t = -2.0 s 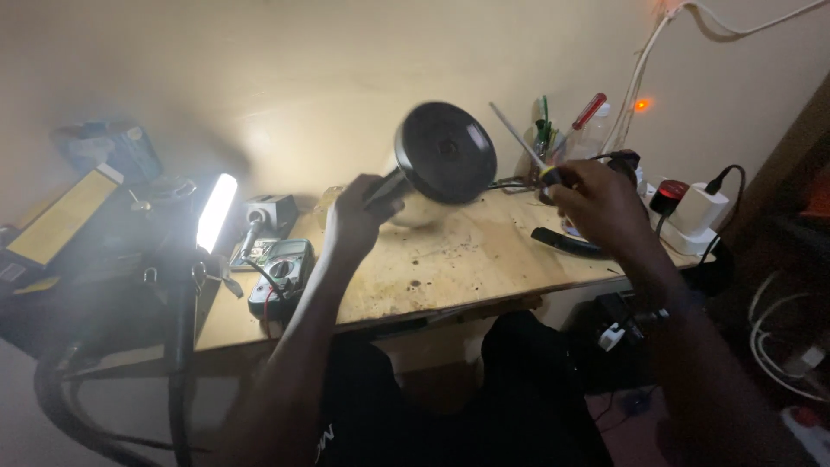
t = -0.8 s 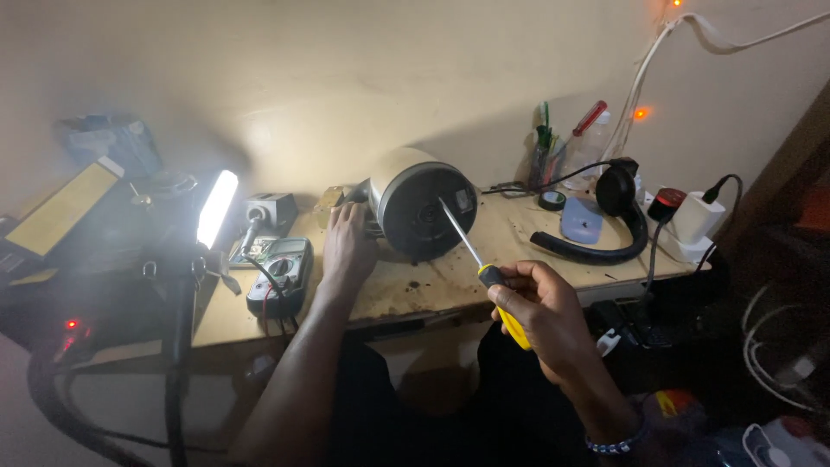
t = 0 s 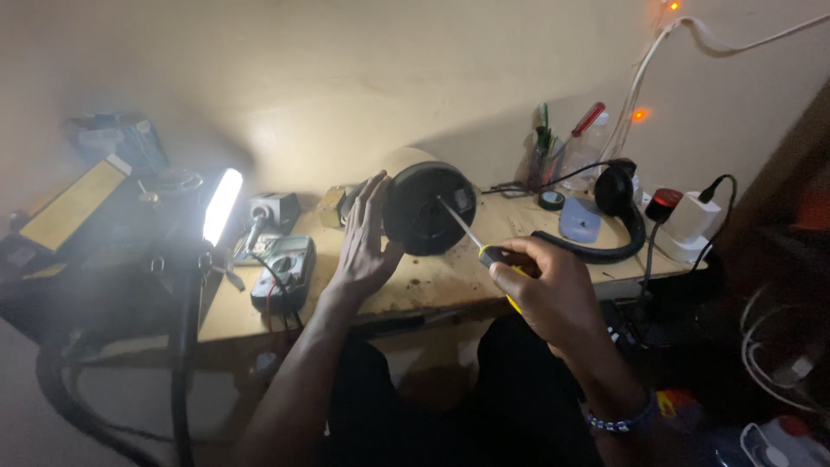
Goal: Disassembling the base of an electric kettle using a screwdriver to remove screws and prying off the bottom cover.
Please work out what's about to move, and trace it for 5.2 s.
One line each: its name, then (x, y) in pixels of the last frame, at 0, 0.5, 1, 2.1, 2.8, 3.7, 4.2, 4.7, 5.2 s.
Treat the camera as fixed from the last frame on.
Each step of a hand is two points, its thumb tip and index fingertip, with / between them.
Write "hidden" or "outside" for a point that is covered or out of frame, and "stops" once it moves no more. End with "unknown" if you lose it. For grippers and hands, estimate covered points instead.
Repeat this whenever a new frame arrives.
yellow and black screwdriver: (492, 258) (480, 249) (475, 252) (463, 244) (463, 262) (472, 245) stops
left hand: (394, 246)/(388, 176) (424, 220)/(411, 167) (425, 220)/(410, 169) (448, 205)/(457, 212) (436, 211)/(446, 207) (431, 206)/(448, 203) (433, 200)/(450, 204) (437, 201)/(453, 206) (439, 205)/(456, 208)
right hand: (492, 266)/(502, 245) (485, 261)/(487, 250) (455, 260)/(489, 228) (474, 288)/(459, 253) (480, 305)/(454, 299) (476, 278)/(469, 252) (484, 276)/(476, 247) (480, 286)/(478, 271) (486, 277)/(488, 256)

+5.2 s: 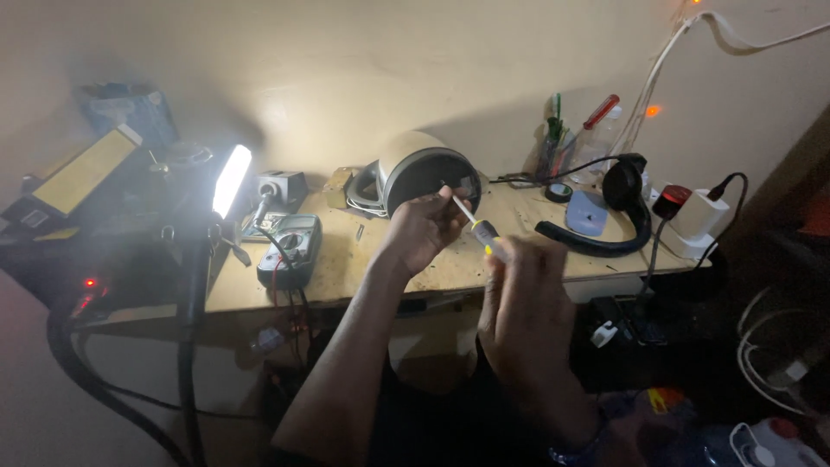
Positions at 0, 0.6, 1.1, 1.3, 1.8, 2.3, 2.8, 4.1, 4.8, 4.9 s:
yellow and black screwdriver: (484, 232) (474, 237) (486, 229) (491, 229) (484, 239) (489, 240) (490, 240) (485, 233) (486, 246) (489, 250)
right hand: (493, 261)/(496, 240) (498, 290)/(468, 281) (502, 271)/(483, 255) (510, 249)/(511, 225) (494, 271)/(489, 258) (500, 268)/(494, 258) (498, 272)/(492, 264) (492, 266)/(490, 232) (491, 278)/(491, 274) (496, 283)/(496, 280)

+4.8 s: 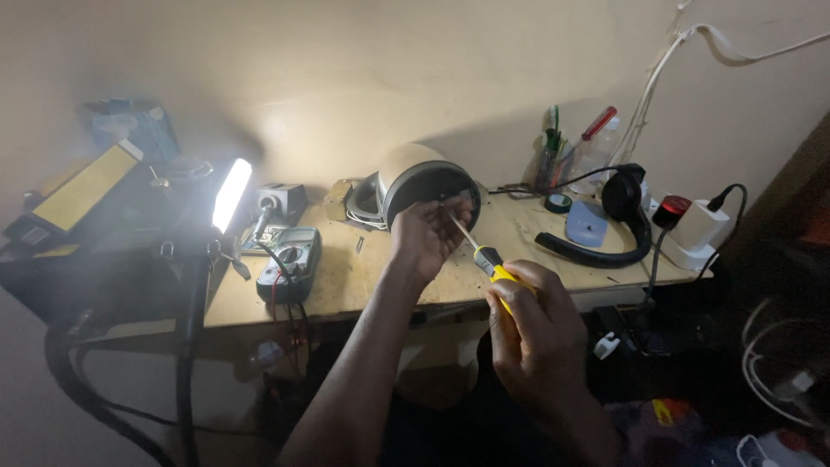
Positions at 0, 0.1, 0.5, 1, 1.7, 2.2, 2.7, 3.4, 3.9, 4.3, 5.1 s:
yellow and black screwdriver: (488, 259) (491, 264) (504, 264) (505, 257) (498, 252) (499, 251) (497, 251) (486, 254) (490, 255) (489, 254) (500, 262)
left hand: (438, 206)/(462, 200) (437, 204)/(461, 201) (446, 196)/(461, 202) (445, 210)/(459, 223) (449, 206)/(460, 216) (445, 213)/(458, 208) stops
right hand: (493, 292)/(493, 288) (498, 297)/(498, 294) (512, 294)/(513, 290) (513, 288)/(512, 282) (510, 282)/(509, 277) (511, 280)/(508, 278) (511, 283)/(506, 280) (490, 283)/(494, 264) (518, 291)/(491, 283) (513, 287)/(492, 271) (512, 298)/(506, 289)

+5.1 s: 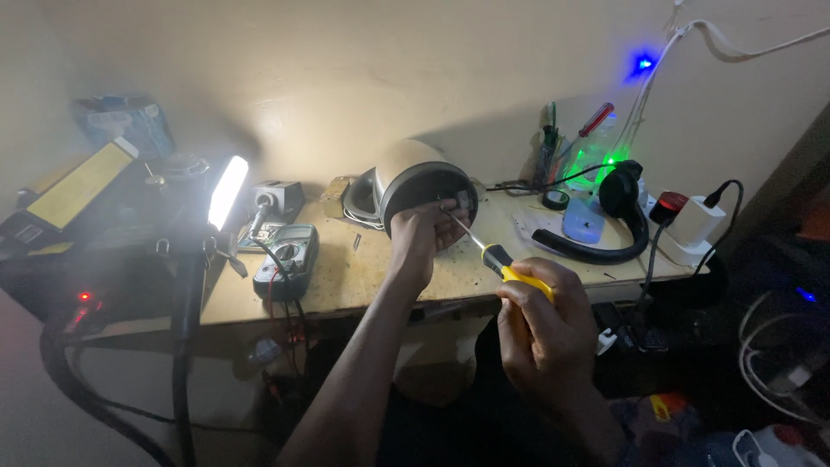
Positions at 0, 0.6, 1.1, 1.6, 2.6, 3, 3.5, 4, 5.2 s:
yellow and black screwdriver: (497, 259) (508, 261) (507, 264) (498, 264) (487, 276) (484, 278) (482, 281) (481, 282) (469, 284)
left hand: (445, 214)/(457, 204) (431, 224)/(453, 224) (438, 227)/(454, 230) (449, 238)/(453, 234) (441, 223)/(451, 247) (440, 223)/(452, 248) (439, 226)/(454, 248) (458, 221)/(464, 244) (453, 227)/(463, 246)
right hand: (509, 296)/(503, 287) (522, 290)/(517, 284) (520, 290)/(515, 287) (513, 285)/(498, 287) (500, 308)/(486, 315) (499, 313)/(484, 320) (500, 322)/(480, 320) (497, 311)/(471, 302) (449, 326)/(454, 289)

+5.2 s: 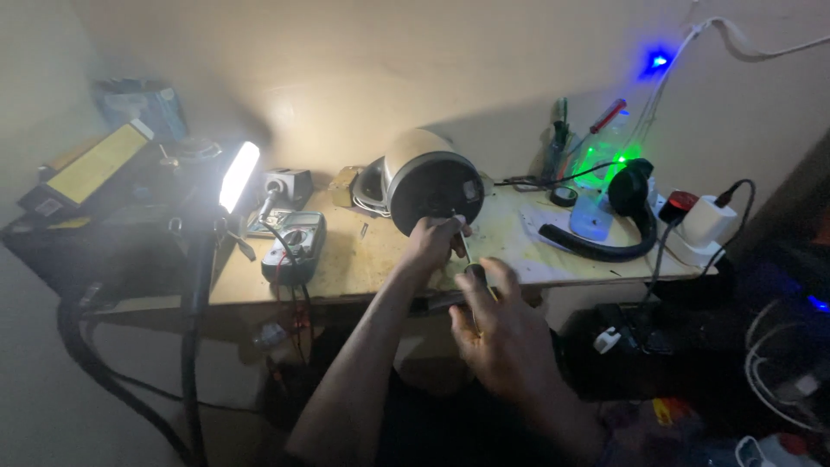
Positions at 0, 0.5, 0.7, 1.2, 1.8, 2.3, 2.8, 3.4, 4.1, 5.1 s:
yellow and black screwdriver: (475, 274) (476, 272) (469, 271) (478, 264) (479, 263) (489, 260) (483, 259) (489, 261) stops
right hand: (453, 313)/(459, 276) (476, 299)/(471, 285) (452, 324)/(487, 273) (485, 308)/(474, 279) (496, 315)/(464, 304) (493, 313)/(470, 305) (481, 302)/(473, 314) (492, 312)/(468, 304) (468, 296)/(507, 252) (470, 303)/(481, 274)

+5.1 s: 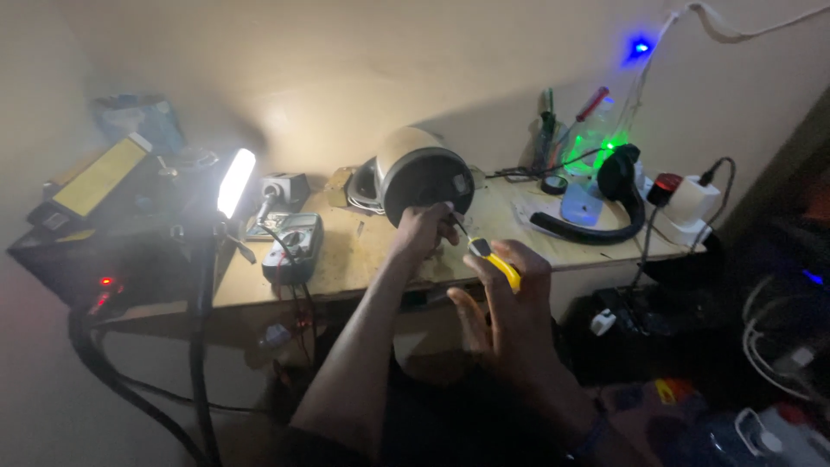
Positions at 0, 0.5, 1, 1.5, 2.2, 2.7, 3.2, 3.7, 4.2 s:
left hand: (452, 205)/(461, 221) (452, 208)/(459, 224) (456, 208)/(462, 231) (441, 199)/(454, 225) (445, 216)/(454, 226) (445, 216)/(456, 224) (444, 213)/(454, 223) (446, 213)/(456, 225) (403, 210)/(425, 218)
right hand: (458, 290)/(467, 261) (495, 285)/(460, 261) (491, 286)/(465, 283) (493, 282)/(479, 283) (469, 283)/(496, 247) (472, 280)/(497, 248) (488, 281)/(488, 258) (494, 286)/(494, 279) (488, 291)/(490, 283)

